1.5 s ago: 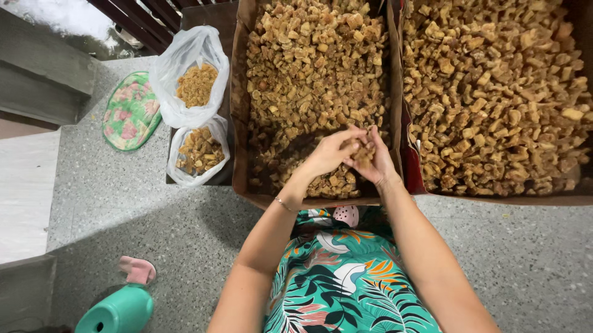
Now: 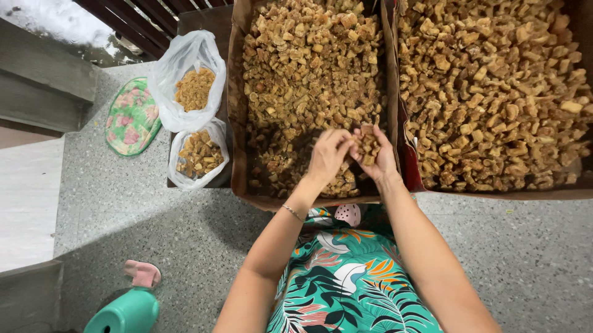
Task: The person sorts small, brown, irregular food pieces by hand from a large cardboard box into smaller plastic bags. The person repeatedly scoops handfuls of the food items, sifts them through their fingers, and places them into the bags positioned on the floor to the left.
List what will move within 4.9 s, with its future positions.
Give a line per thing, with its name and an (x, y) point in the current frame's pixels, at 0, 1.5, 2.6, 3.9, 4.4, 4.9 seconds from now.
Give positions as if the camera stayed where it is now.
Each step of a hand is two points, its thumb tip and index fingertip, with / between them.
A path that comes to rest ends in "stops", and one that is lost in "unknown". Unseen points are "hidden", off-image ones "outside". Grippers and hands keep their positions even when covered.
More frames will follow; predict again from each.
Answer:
left hand: (350, 142)/(348, 138) (316, 129)/(315, 114) (331, 160)/(335, 147) (340, 190)/(344, 167) (344, 143)/(350, 135) (347, 122)/(353, 110)
right hand: (374, 127)/(363, 126) (381, 125)/(369, 124) (381, 127)/(363, 128) (389, 125)/(370, 123) (388, 122)/(359, 117) (385, 122)/(357, 121)

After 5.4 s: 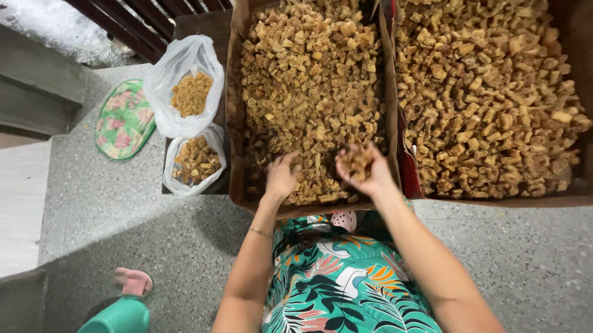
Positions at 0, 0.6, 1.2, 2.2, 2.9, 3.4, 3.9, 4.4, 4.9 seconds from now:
handful of brown food pieces: hidden hidden (349, 154) (353, 157) (354, 157) (353, 160) (365, 152) stops
left hand: (299, 166)/(293, 153) (334, 202)/(317, 170) (342, 144)/(350, 133) (354, 133)/(360, 121) (351, 145)/(352, 141) (349, 147)/(346, 140) (355, 146)/(364, 136) (344, 187)/(345, 168) (311, 154)/(316, 150)
right hand: (377, 140)/(355, 141) (376, 124)/(363, 127) (373, 135)/(349, 133) (379, 133)/(347, 132) (373, 134)/(344, 136) (362, 139)/(351, 141) (379, 134)/(357, 132) (388, 133)/(358, 126) (388, 132)/(361, 124)

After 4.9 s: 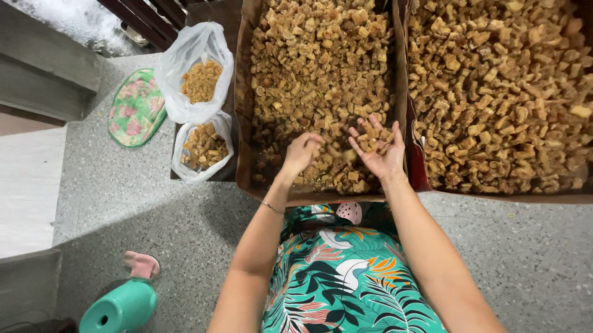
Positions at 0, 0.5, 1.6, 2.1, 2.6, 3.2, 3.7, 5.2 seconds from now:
handful of brown food pieces: (374, 138) (370, 141) (360, 144) (359, 146) (355, 153) (358, 152) (357, 153) (466, 36)
left hand: (318, 143)/(324, 139) (352, 123)/(356, 115) (350, 135)/(358, 117) (346, 131)/(356, 139) (354, 130)/(342, 132) (355, 127)/(349, 134) (355, 132)/(353, 128) (314, 137)/(322, 136)
right hand: (399, 121)/(370, 114) (402, 124)/(363, 118) (390, 125)/(354, 121) (380, 127)/(360, 124) (360, 132)/(349, 131) (363, 132)/(357, 133) (365, 132)/(357, 132) (516, 34)/(465, 44)

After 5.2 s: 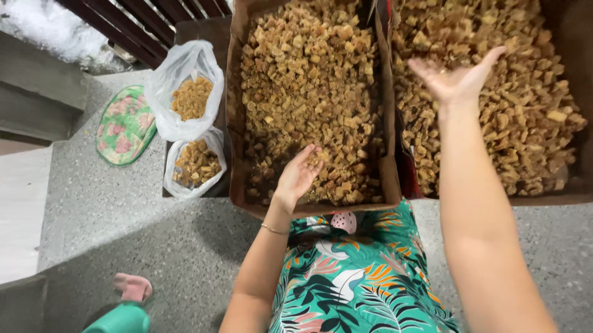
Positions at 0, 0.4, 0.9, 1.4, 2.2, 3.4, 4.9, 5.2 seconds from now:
handful of brown food pieces: (315, 159) (334, 144) (334, 150) (334, 151) (342, 151) (346, 153) (352, 153) (351, 161)
left hand: (308, 148)/(315, 147) (322, 142)/(328, 136) (325, 146)/(324, 137) (326, 147)/(333, 147) (342, 160)/(336, 140) (332, 146)/(336, 147) (342, 152)/(347, 154) (345, 154)/(343, 151)
right hand: (493, 50)/(447, 58) (365, 132)/(348, 133) (343, 156)/(341, 147) (351, 152)/(344, 148) (350, 151)/(344, 147) (354, 148)/(347, 151) (367, 141)/(352, 145) (351, 150)/(345, 147)

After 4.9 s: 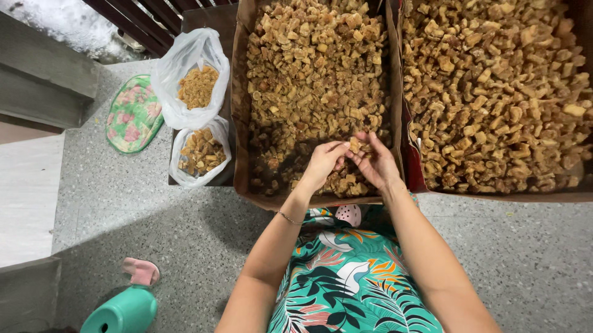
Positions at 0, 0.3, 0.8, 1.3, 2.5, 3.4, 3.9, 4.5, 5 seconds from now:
handful of brown food pieces: (358, 146) (357, 154) (373, 144) (373, 146) (369, 146) (362, 152) (365, 149) stops
left hand: (347, 145)/(352, 147) (350, 147)/(349, 144) (346, 158)/(346, 145) (333, 171)/(342, 166) (330, 139)/(337, 125) (353, 146)/(357, 138) (351, 151)/(356, 139) (336, 167)/(342, 150) (318, 151)/(325, 146)
right hand: (374, 134)/(359, 137) (357, 142)/(351, 140) (380, 133)/(374, 133) (386, 130)/(376, 134) (398, 127)/(367, 124) (380, 129)/(354, 131) (386, 125)/(355, 125) (382, 130)/(374, 126) (382, 130)/(366, 128)

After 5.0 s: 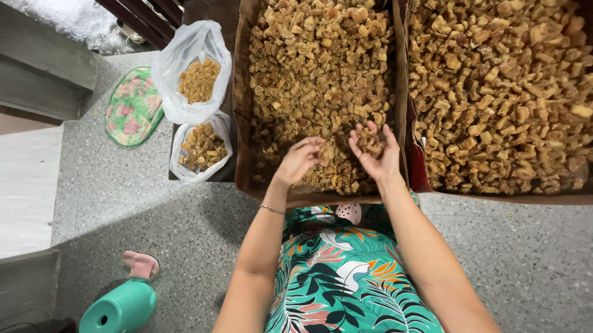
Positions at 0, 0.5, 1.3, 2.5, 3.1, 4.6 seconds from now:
handful of brown food pieces: (371, 142) (360, 145) (361, 146) (355, 155) (355, 157) (457, 66)
left hand: (320, 147)/(327, 142) (341, 131)/(352, 127) (344, 131)/(350, 124) (346, 133)/(344, 125) (346, 134)/(352, 126) (310, 142)/(310, 134)
right hand: (385, 127)/(369, 125) (383, 124)/(361, 124) (370, 128)/(356, 128) (357, 136)/(351, 132) (358, 135)/(350, 135) (494, 71)/(448, 64)

